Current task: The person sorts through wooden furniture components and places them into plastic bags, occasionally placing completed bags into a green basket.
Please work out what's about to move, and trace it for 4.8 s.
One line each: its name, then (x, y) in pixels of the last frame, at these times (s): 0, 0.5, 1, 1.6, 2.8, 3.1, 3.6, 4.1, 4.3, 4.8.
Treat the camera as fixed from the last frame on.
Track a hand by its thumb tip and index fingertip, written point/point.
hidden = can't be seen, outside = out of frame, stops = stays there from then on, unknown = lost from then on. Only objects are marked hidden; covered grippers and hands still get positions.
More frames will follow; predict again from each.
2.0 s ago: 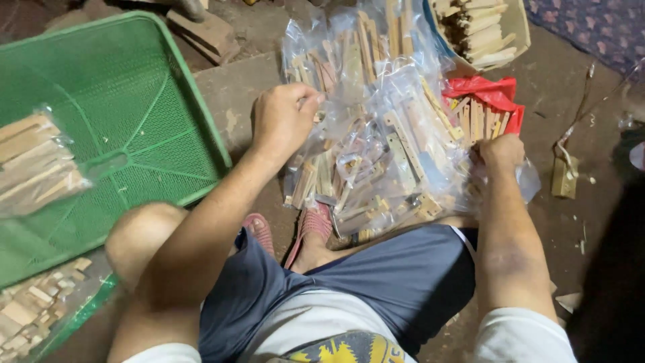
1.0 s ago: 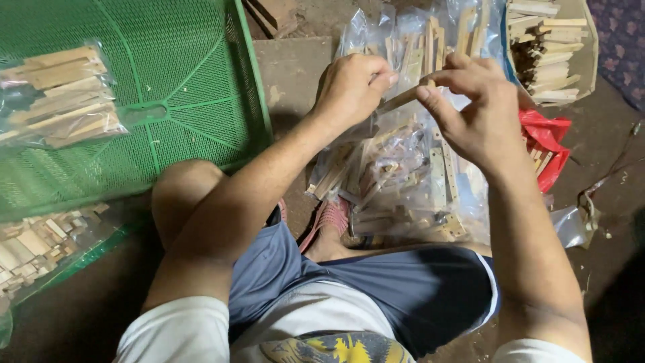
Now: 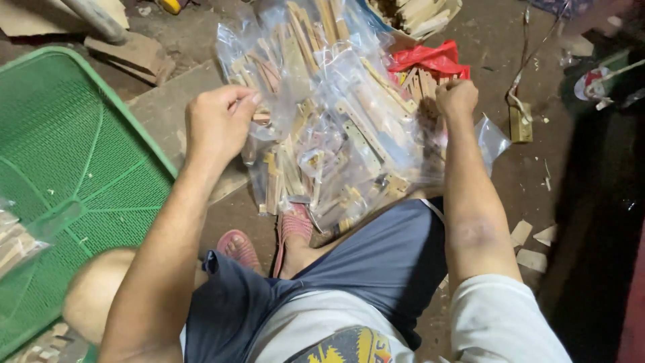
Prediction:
clear plastic bag of wooden parts: (270, 121) (274, 115) (262, 123) (255, 124) (266, 102) (268, 87) (299, 68) (297, 82) (298, 72) (300, 69)
thin wooden slat: hidden (432, 112) (417, 40) (258, 112) hidden hidden hidden hidden hidden hidden
pale wooden slat: hidden hidden hidden hidden hidden hidden (397, 12) outside (336, 27) hidden
left hand: (253, 102)/(258, 97) (256, 103)/(261, 99) (251, 101)/(254, 103) (250, 101)/(254, 103) (249, 82)/(252, 82) (259, 60)/(262, 61) (292, 41)/(294, 43) (301, 35)/(303, 46) (301, 33)/(305, 42) (299, 28)/(301, 35)
right hand: (438, 90)/(439, 88) (428, 112)/(431, 109) (463, 32)/(459, 33) (272, 97)/(268, 86) (285, 76)/(281, 72) (382, 28)/(382, 33) (395, 23)/(405, 27) outside (367, 12)/(363, 3) (310, 64)/(304, 52)

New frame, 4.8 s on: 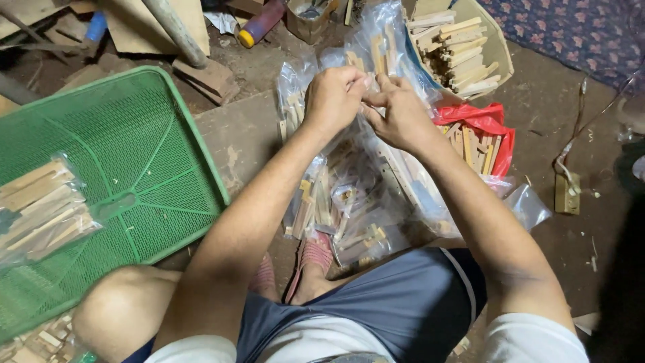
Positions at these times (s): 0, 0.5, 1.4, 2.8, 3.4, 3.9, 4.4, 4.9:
clear plastic bag of wooden parts: (358, 116) (357, 117) (360, 122) (362, 106) (351, 59) (306, 59) (264, 64) (179, 108)
left hand: (363, 82)/(364, 87) (361, 87)/(364, 88) (360, 93)/(364, 92) (343, 75)/(347, 83) (329, 134)/(327, 118) (275, 103)/(271, 90) (242, 119)/(223, 102) (159, 167)/(147, 163)
right hand: (367, 111)/(363, 101) (475, 83)/(478, 82) (484, 83)/(490, 92) (331, 124)/(354, 96) (356, 59)/(338, 40) (308, 110)/(303, 119) (288, 118)/(265, 125) (202, 158)/(201, 146)

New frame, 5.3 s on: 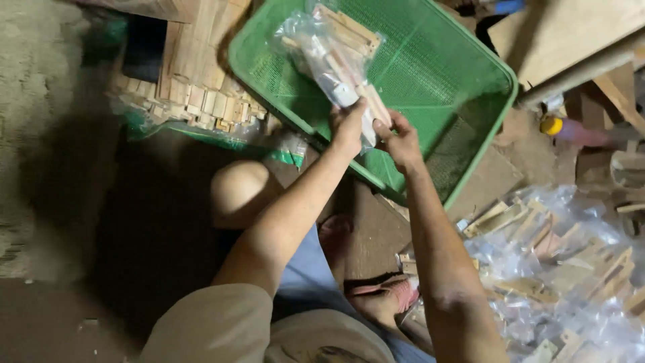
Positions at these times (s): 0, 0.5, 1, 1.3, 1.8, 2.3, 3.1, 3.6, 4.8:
clear plastic bag of wooden parts: (338, 73) (311, 93) stops
left hand: (368, 98)/(353, 95) (312, 104)/(306, 105) (415, 111)/(411, 103) (517, 187)/(515, 173) (578, 292)/(575, 278) (578, 301)/(570, 288) outside/(641, 343) (608, 344)/(608, 327) (641, 352)/(626, 345)
right hand: (375, 118)/(382, 110) (331, 116)/(339, 104) (431, 133)/(447, 119) (542, 222)/(561, 217) outside outside outside outside outside

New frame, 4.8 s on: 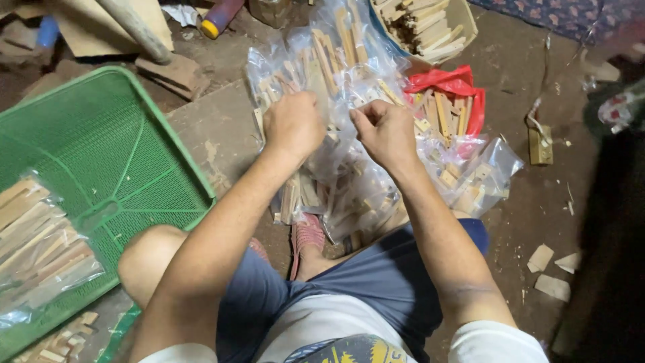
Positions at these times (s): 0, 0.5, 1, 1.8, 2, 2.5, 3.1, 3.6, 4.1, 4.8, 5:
clear plastic bag of wooden parts: (338, 136) (385, 104) (379, 102) (355, 122) (365, 114) (382, 110) (374, 106) (375, 105) (372, 109) (364, 109) (359, 108)
thin wooden slat: hidden (448, 109) (447, 95) (368, 92) hidden hidden hidden hidden hidden hidden hidden
thin wooden slat: hidden hidden hidden hidden hidden hidden hidden hidden (474, 112) (391, 82) (366, 94)
left hand: (319, 113)/(317, 118) (357, 74)/(352, 81) (360, 79)/(357, 91) (360, 75)/(357, 86) (360, 75)/(356, 84) (362, 78)/(357, 87) (359, 76)/(357, 85) (360, 77)/(358, 85) (360, 75)/(356, 87) (358, 73)/(357, 81) (359, 73)/(361, 74)
right hand: (356, 115)/(356, 119) (443, 113)/(443, 116) (473, 100)/(471, 106) (365, 100)/(367, 89) (431, 63)/(430, 57) (444, 142)/(453, 139) (448, 141)/(452, 143) (446, 145)/(453, 146) (486, 115)/(486, 117) (428, 70)/(430, 61) (376, 88)/(378, 78)

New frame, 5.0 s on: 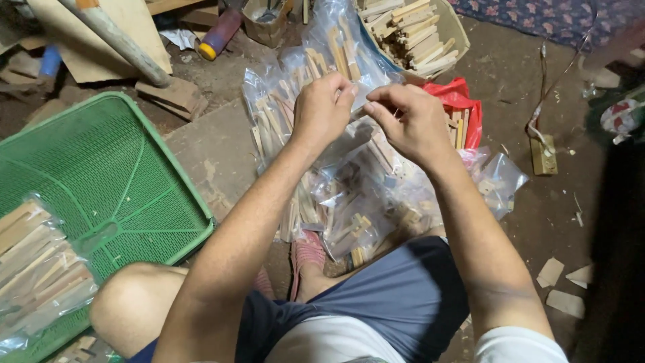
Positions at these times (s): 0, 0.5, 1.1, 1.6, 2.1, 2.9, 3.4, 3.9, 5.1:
clear plastic bag of wooden parts: (351, 129) (359, 118) (360, 114) (364, 111) (367, 87) (355, 98) (361, 102) (354, 111) (349, 105)
left hand: (354, 92)/(356, 93) (355, 88)/(357, 88) (359, 83)/(360, 83) (361, 70)/(364, 71) (361, 118)/(335, 80) (349, 127)/(346, 110) (348, 119)/(347, 103) (348, 126)/(342, 107) (343, 65)/(345, 66)
right hand: (370, 107)/(372, 97) (385, 94)/(394, 78) (355, 131)/(363, 106) (342, 145)/(351, 117) (361, 125)/(366, 118) (361, 120)/(360, 120) (352, 130)/(360, 118) (357, 130)/(363, 119) (399, 102)/(397, 107)

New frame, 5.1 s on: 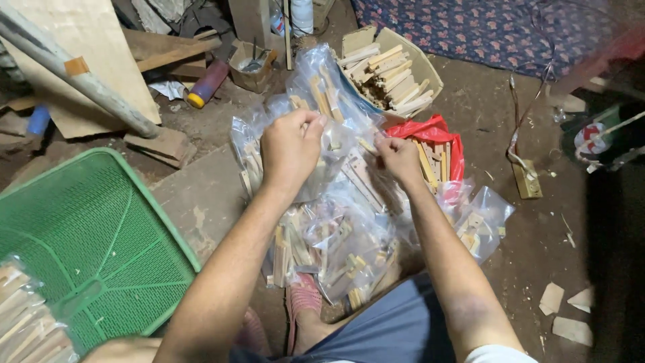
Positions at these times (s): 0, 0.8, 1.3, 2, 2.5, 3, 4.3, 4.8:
clear plastic bag of wooden parts: (331, 156) (322, 153) (326, 172) (330, 167) (332, 161) (330, 154) (325, 162) (312, 157)
pale wooden slat: hidden (416, 104) (363, 131) hidden hidden hidden hidden hidden
left hand: (323, 123)/(324, 122) (319, 120)/(322, 120) (328, 123)/(329, 129) (329, 127)/(333, 129) (329, 127)/(332, 129) (325, 125)/(330, 125) (319, 125)/(326, 127) (303, 190)/(289, 171)
right hand: (380, 144)/(380, 149) (432, 97)/(437, 101) (389, 120)/(397, 110) (338, 150)/(342, 149) (400, 108)/(410, 105) (428, 95)/(427, 100) (329, 184)/(347, 131) (319, 151)/(320, 162)

